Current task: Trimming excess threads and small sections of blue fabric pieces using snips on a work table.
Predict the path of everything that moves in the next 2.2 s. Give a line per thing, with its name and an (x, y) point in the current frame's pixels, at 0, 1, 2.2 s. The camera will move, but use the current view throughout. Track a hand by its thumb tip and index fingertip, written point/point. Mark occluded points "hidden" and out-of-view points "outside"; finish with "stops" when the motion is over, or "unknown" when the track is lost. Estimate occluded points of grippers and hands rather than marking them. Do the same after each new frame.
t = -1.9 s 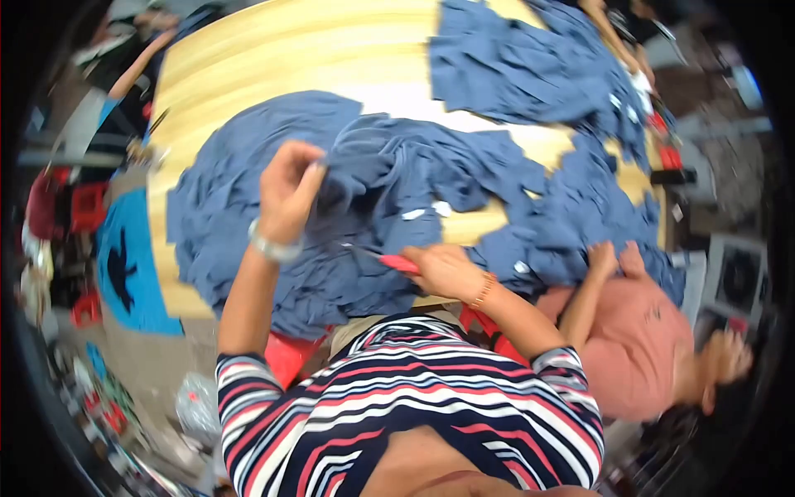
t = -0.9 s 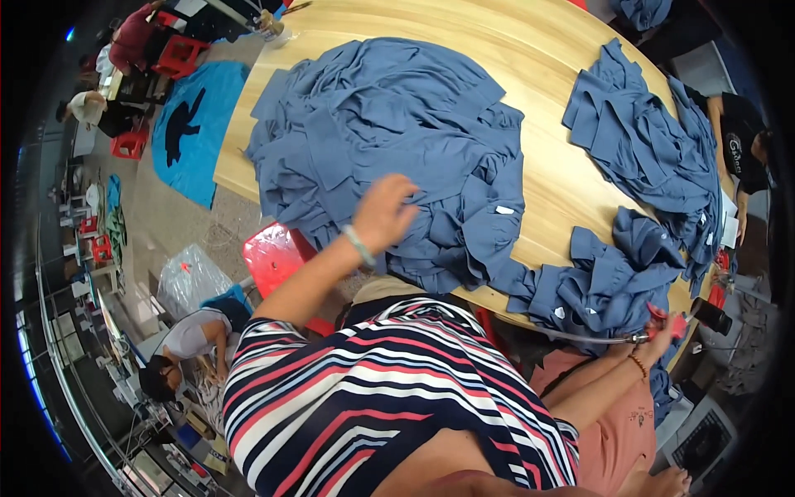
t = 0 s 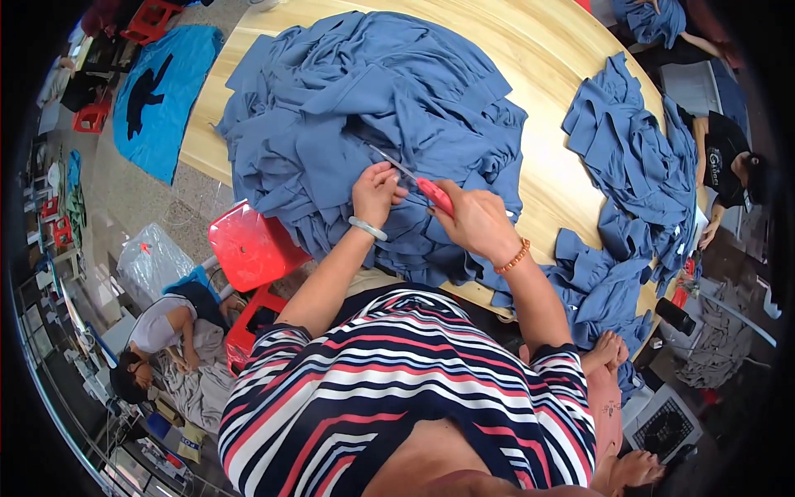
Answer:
red-handled snips: (425, 186) (439, 252) hidden
blue shirt: (391, 149) (401, 157) (536, 213)
left hand: (398, 175)/(391, 167) (377, 167)/(380, 165) (568, 362)/(562, 356)
right hand: (441, 213)/(445, 192) (457, 271)/(462, 252) (557, 304)/(560, 293)

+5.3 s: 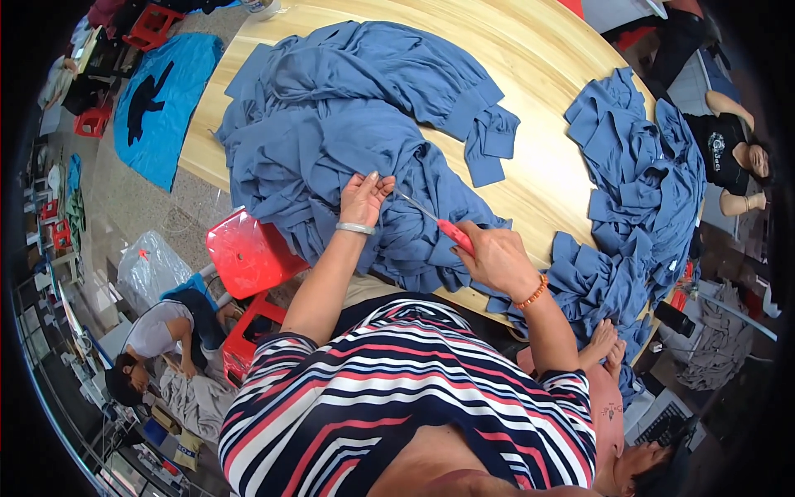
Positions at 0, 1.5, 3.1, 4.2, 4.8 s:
red-handled snips: (443, 226) (408, 212) (497, 31) (591, 169) (481, 194)
blue shirt: (379, 180) (367, 173) outside stops
blue shirt: (391, 68) (391, 68) (391, 68) (432, 118) (444, 130)
left hand: (375, 174)/(373, 171) (326, 158)/(337, 158) outside (362, 41)/(376, 2) (355, 122)/(353, 114)
right hand: (458, 249)/(462, 231) (426, 234)/(427, 214) (497, 50)/(504, 39) (579, 192)/(585, 185) (487, 214)/(491, 201)

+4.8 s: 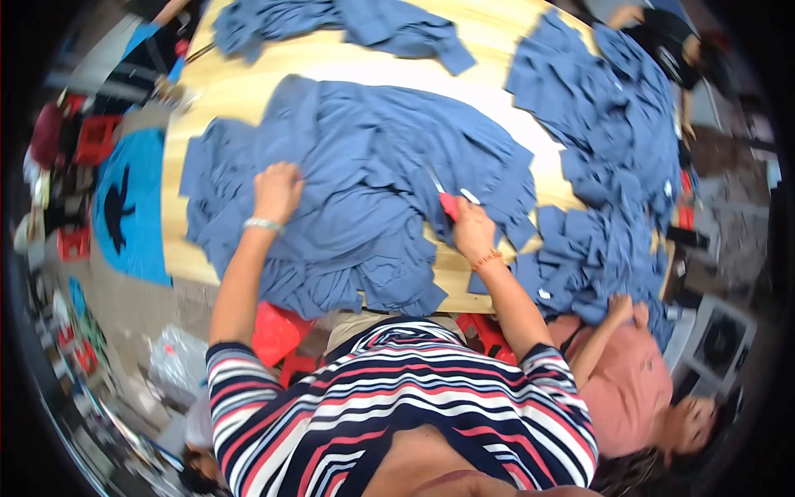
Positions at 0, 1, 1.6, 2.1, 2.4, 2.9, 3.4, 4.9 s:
red-handled snips: (446, 200) (546, 214) (469, 126) (540, 150) (492, 220) (408, 273) (410, 262) (397, 248)
blue shirt: (385, 155) (387, 207) (365, 198) (344, 184) (363, 201) (371, 207) (367, 205) (378, 31)
left hand: (299, 184)/(294, 178) (283, 264)/(275, 253) (245, 191)/(241, 188) (174, 240)/(177, 228) (278, 277)/(269, 261) (325, 245)/(324, 245) (333, 221)/(322, 211) (315, 242)/(307, 234)
right hand: (459, 216)/(459, 202) (546, 237)/(551, 221) (478, 150)/(477, 129) (540, 184)/(537, 149) (502, 237)/(492, 214) (430, 283)/(420, 267) (428, 277)/(416, 258) (409, 263)/(406, 245)

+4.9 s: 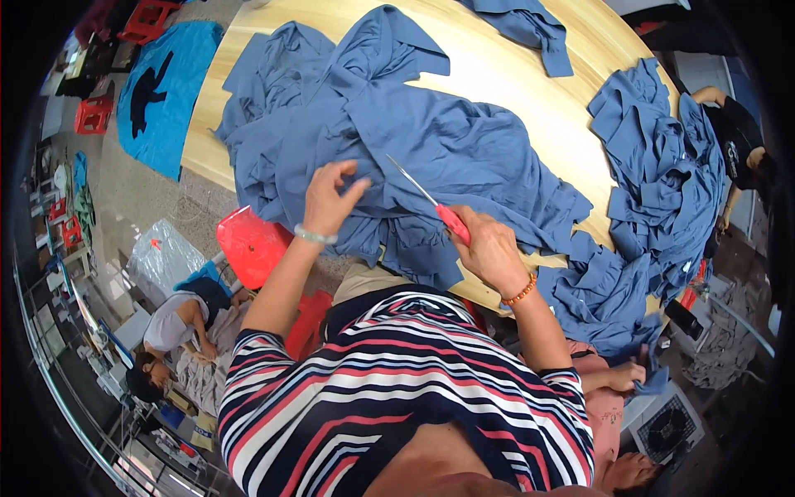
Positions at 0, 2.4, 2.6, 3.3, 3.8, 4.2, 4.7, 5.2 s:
red-handled snips: (445, 214) (447, 163) (490, 170) (504, 234) (441, 251) (477, 238) (463, 218) (453, 208)
blue shirt: hidden (340, 163) (363, 148) (403, 155) (392, 163) (392, 154) stops
left hand: (358, 176)/(352, 165) (272, 168)/(267, 156) (269, 96)/(269, 86) (398, 194)/(393, 172) (390, 180)/(388, 176) (422, 156)/(406, 135) (393, 137)/(388, 139) (394, 139)/(391, 137)
right hand: (451, 233)/(454, 214) (454, 192)/(453, 163) (485, 199)/(486, 176) (503, 253)/(511, 233) (451, 273)/(462, 259) (481, 261)/(487, 241) (468, 239)/(477, 227) (462, 228)/(469, 213)

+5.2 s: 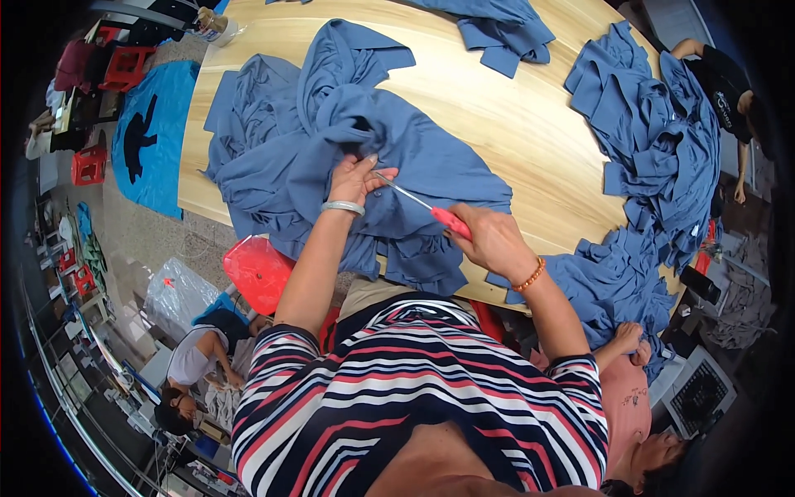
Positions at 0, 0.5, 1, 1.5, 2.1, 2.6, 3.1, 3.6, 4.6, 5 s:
red-handled snips: (439, 214) (436, 202) (455, 219) (391, 253) (455, 164) (503, 99) (526, 156) (541, 227) (433, 224) (450, 211)
blue shirt: (379, 168) (381, 164) (376, 177) (321, 195) outside (485, 14) stops
blue shirt: (345, 57) (345, 57) (345, 57) (345, 57) (377, 83) (403, 106) (415, 121) (412, 176) stops
left hand: (374, 153)/(371, 152) (363, 135)/(360, 136) (310, 140)/(294, 125) (109, 269)/(80, 230) unknown
right hand: (450, 232)/(455, 216) (448, 224)/(456, 210) (462, 240)/(466, 221) (411, 266)/(415, 249) (569, 141)/(577, 119) (502, 117)/(503, 86) (525, 177)/(528, 159) (544, 242)/(544, 223) (451, 240)/(449, 223) (461, 231)/(464, 215)

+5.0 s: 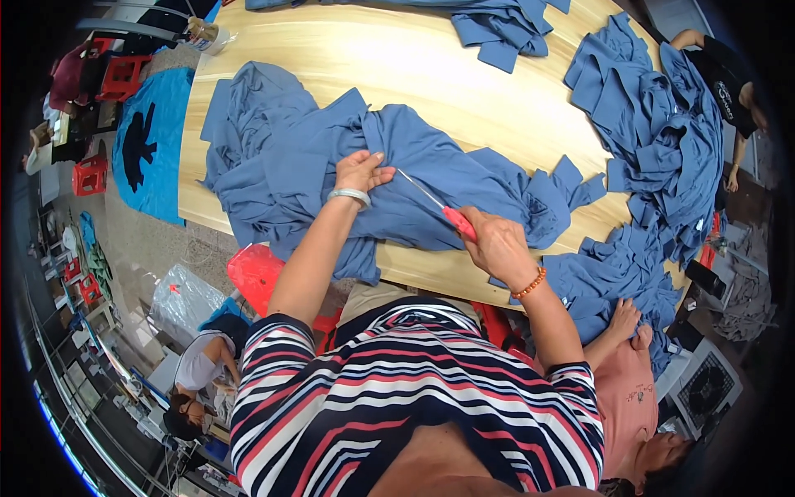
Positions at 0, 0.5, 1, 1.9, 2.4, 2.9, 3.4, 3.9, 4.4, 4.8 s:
red-handled snips: (451, 215) (445, 207) (428, 210) (446, 239) (416, 216) (565, 63) (407, 166) (499, 189) (615, 210) (634, 233)
blue shirt: (410, 174) (411, 172) (409, 176) (424, 181) (430, 166) outside outside stops
blue shirt: (313, 177) (313, 177) (313, 177) (313, 177) (313, 177) (313, 177) (313, 177) (407, 198) (458, 207) (474, 182)
pile of blue shirts: (255, 118) (255, 118) (255, 118) (255, 118) (255, 118) (255, 118) (255, 118) (334, 133) (391, 119) (391, 119)
left hand: (382, 151)/(377, 152) (372, 127)/(370, 132) (357, 152)/(355, 147) (339, 137)/(347, 127) (314, 155)/(318, 130) outside (276, 198)/(252, 159) (382, 207)/(360, 166) (319, 151)/(319, 143) (328, 203)/(331, 196)
right hand: (463, 235)/(465, 218) (455, 223)/(461, 211) (440, 229)/(445, 215) (458, 257)/(464, 246) (418, 222)/(423, 204) (551, 54)/(572, 72) (416, 182)/(414, 134) (509, 206)/(506, 179) (604, 223)/(616, 206) (621, 248)/(634, 230)

